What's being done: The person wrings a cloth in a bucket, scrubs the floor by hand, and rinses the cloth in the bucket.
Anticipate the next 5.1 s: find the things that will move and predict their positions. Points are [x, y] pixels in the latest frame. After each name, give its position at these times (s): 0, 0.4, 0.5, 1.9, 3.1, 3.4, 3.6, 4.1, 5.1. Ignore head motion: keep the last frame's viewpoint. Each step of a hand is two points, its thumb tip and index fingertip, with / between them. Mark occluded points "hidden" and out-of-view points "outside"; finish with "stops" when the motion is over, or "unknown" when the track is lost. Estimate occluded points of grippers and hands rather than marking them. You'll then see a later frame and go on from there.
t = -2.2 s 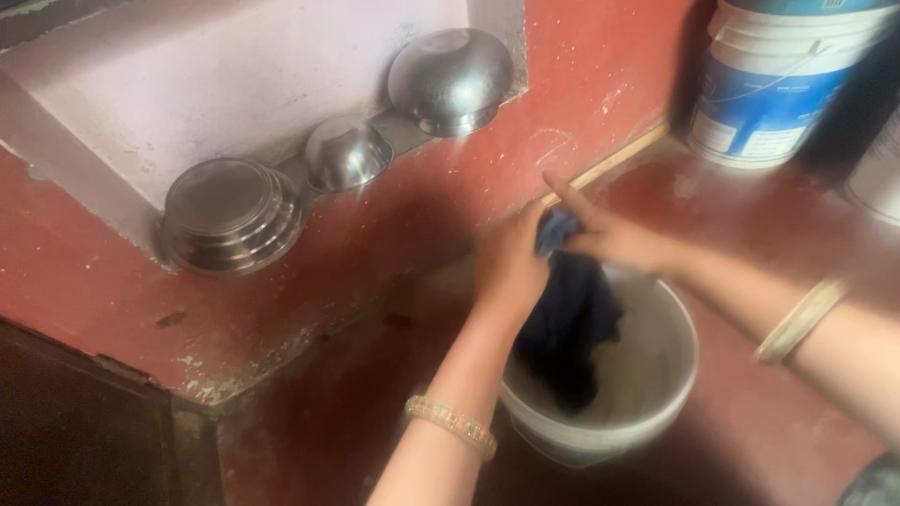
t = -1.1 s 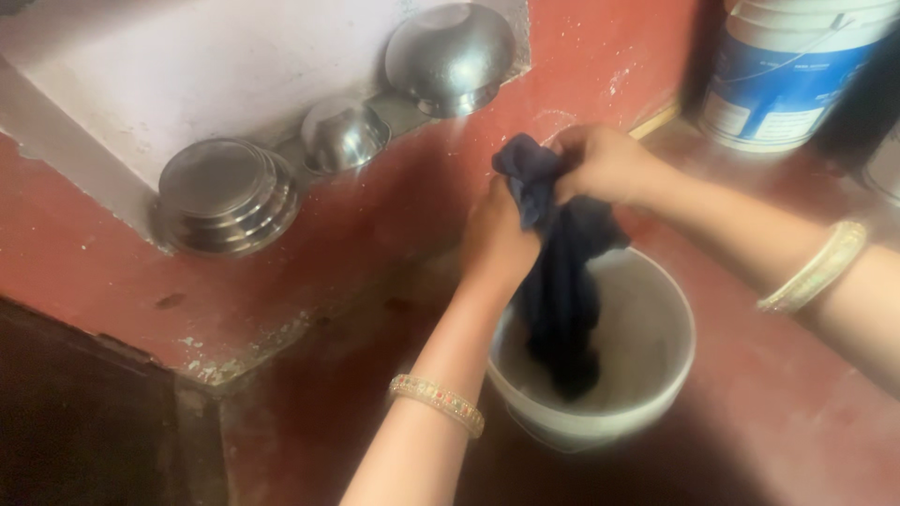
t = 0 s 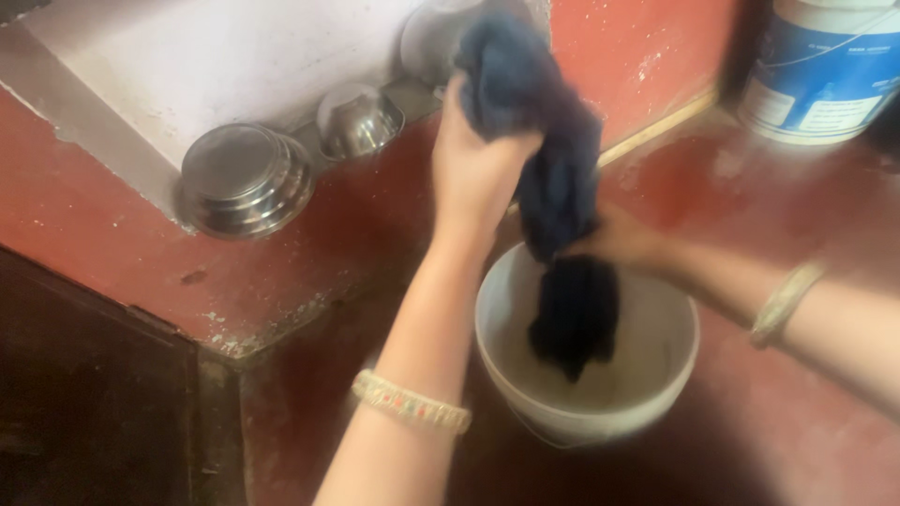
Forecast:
dark blue cloth: [557, 190] [591, 265] [593, 256] [565, 282] [560, 244] [571, 248] [575, 235] [579, 239] [636, 152]
left hand: [534, 134]/[493, 65] [519, 293]/[539, 266] [531, 311]/[532, 276] [597, 233]/[584, 200] [508, 185]/[557, 184] [578, 220]/[581, 195] [601, 239]/[577, 200] [596, 254]/[558, 234] [653, 186]/[600, 141]
right hand: [559, 255]/[541, 210] [594, 210]/[580, 160] [594, 199]/[578, 148] [590, 207]/[548, 191] [548, 142]/[520, 145] [596, 157]/[553, 141] [604, 180]/[568, 163] [591, 209]/[571, 187] [616, 262]/[617, 257]

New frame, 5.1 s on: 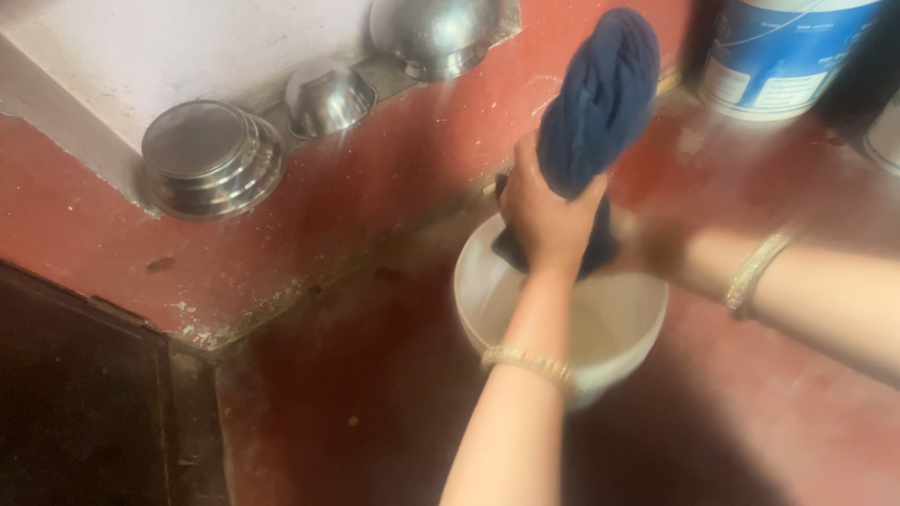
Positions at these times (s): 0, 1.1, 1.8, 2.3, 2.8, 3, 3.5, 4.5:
dark blue cloth: [588, 138] [521, 178] [527, 196] [515, 160] [510, 172] [502, 188] [515, 169] [622, 89]
plain white plastic bucket: [562, 309] [562, 309] [562, 309] [562, 309] [562, 309] [562, 309] [563, 287] [731, 163]
left hand: [604, 171]/[550, 127] [499, 156]/[504, 160] [511, 180]/[531, 172] [504, 159]/[511, 143] [512, 168]/[480, 156] [496, 175]/[462, 160] [503, 150]/[486, 136] [617, 58]/[576, 45]
right hand: [576, 248]/[577, 243] [542, 166]/[533, 156] [534, 217]/[523, 185] [519, 142]/[534, 100] [517, 141]/[519, 114] [538, 146]/[531, 133] [595, 201]/[597, 198] [824, 105]/[835, 102]

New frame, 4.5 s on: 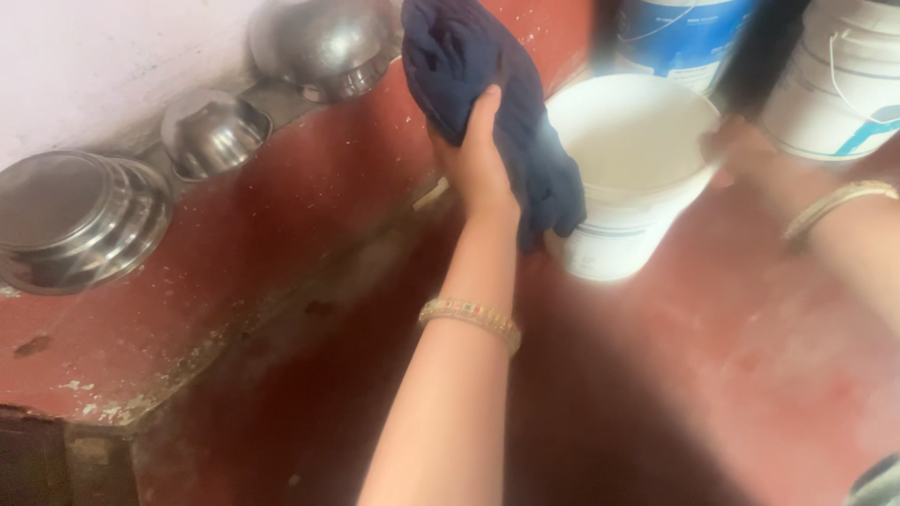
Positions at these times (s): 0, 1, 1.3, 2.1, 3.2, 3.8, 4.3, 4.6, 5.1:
dark blue cloth: [503, 119] [387, 276] [412, 331] [418, 345] [354, 328] [357, 319] [285, 386] [300, 384] [393, 313]
plain white plastic bucket: [630, 171] [652, 166] stops
left hand: [490, 91]/[453, 78] [341, 260]/[341, 260] [372, 298]/[370, 294] [425, 339]/[416, 320] [386, 315]/[353, 304] [378, 317]/[362, 296] [304, 381]/[278, 369] [330, 372]/[301, 363] [416, 318]/[406, 296]
right hand: [697, 113]/[706, 109] [390, 230]/[397, 214] [402, 282]/[403, 262] [451, 361]/[438, 340] [419, 346]/[411, 312] [407, 362]/[384, 308] [328, 400]/[298, 383] [346, 389]/[321, 373] [438, 357]/[419, 319]

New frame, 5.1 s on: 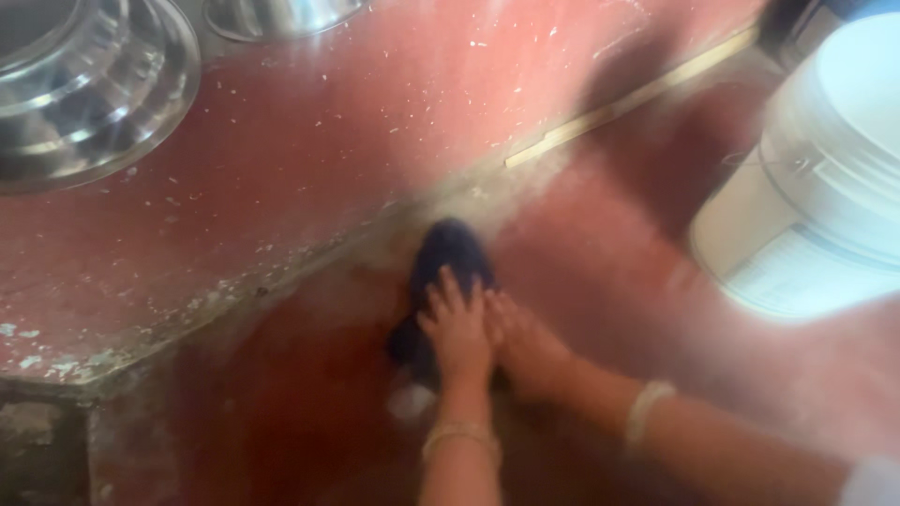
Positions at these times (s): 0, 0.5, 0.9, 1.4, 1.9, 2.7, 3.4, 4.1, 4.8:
dark blue cloth: [450, 298] [400, 323] [165, 481] outside [332, 374] [497, 271] [340, 438] [326, 419] [487, 294]
left hand: [480, 311]/[470, 277] [430, 342]/[416, 304] [233, 477]/[165, 460] outside [376, 358]/[334, 343] [529, 284]/[516, 250] [392, 458]/[355, 420] [369, 411]/[329, 392] [535, 306]/[508, 270]
right hand: [506, 374]/[489, 315] [460, 394]/[428, 338] [256, 492]/[227, 470] outside [399, 380]/[371, 356] [547, 323]/[533, 281] [403, 492]/[378, 452] [397, 444]/[365, 410] [564, 339]/[539, 307]

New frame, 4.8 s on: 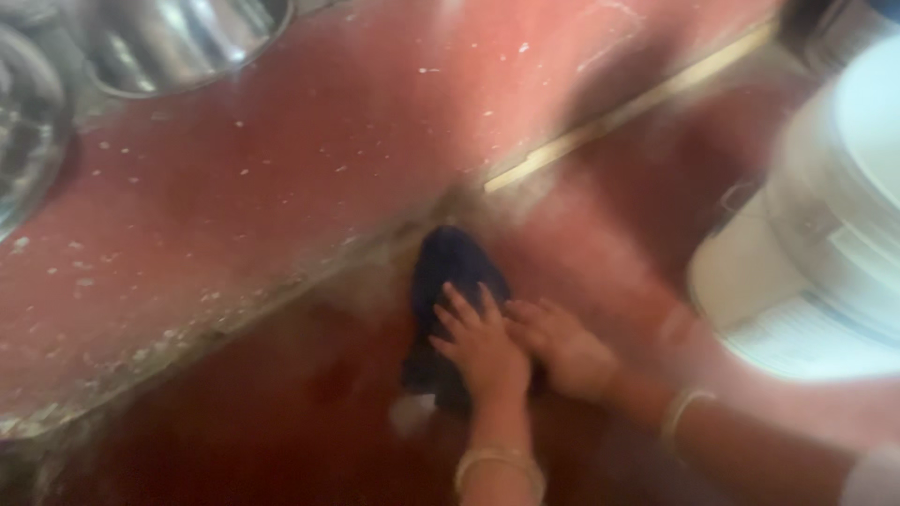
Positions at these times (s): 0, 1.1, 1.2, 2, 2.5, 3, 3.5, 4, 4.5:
dark blue cloth: [457, 309] [461, 309] [459, 304] [480, 296] [513, 305] [513, 314] [502, 307] [351, 352] [167, 476]
left hand: [507, 322]/[479, 284] [523, 348]/[484, 294] [522, 346]/[482, 290] [534, 338]/[498, 289] [573, 348]/[537, 297] [539, 330]/[525, 292] [522, 331]/[511, 291] [379, 375]/[351, 334] [210, 490]/[163, 450]
right hand: [536, 356]/[510, 323] [541, 368]/[513, 323] [543, 363]/[509, 318] [564, 369]/[527, 323] [598, 367]/[574, 310] [534, 350]/[537, 306] [518, 345]/[520, 303] [368, 391]/[362, 339] outside/[169, 454]

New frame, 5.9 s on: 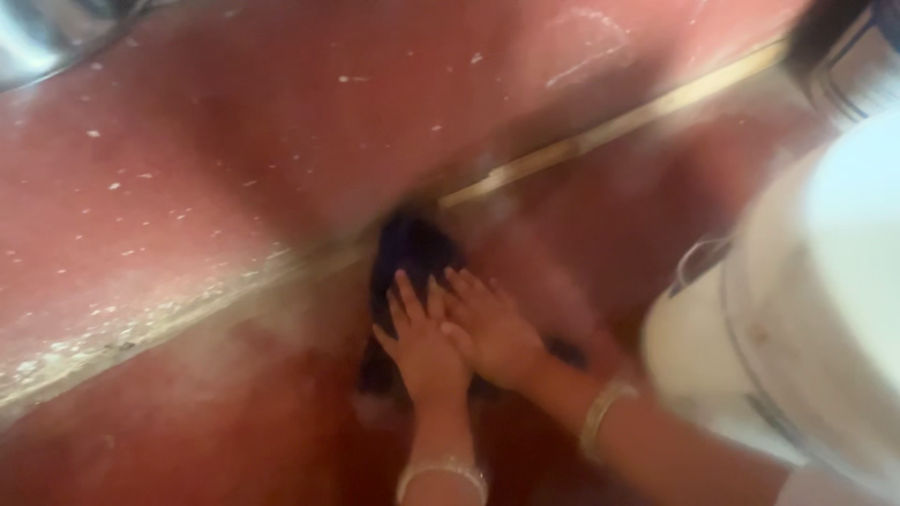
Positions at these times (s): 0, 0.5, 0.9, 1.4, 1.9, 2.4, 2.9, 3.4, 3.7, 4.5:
dark blue cloth: [419, 295] [476, 300] [495, 319] [421, 396] outside outside outside outside [383, 450] [447, 426]
left hand: [450, 315]/[427, 276] [503, 325]/[490, 281] [520, 355]/[511, 307] [450, 431]/[432, 380] outside outside outside outside [424, 485]/[396, 431] [480, 459]/[456, 411]
right hand: [444, 334]/[440, 292] [505, 333]/[505, 293] [525, 362]/[524, 319] [444, 456]/[442, 393] outside outside outside outside outside/[410, 448] [478, 477]/[472, 424]

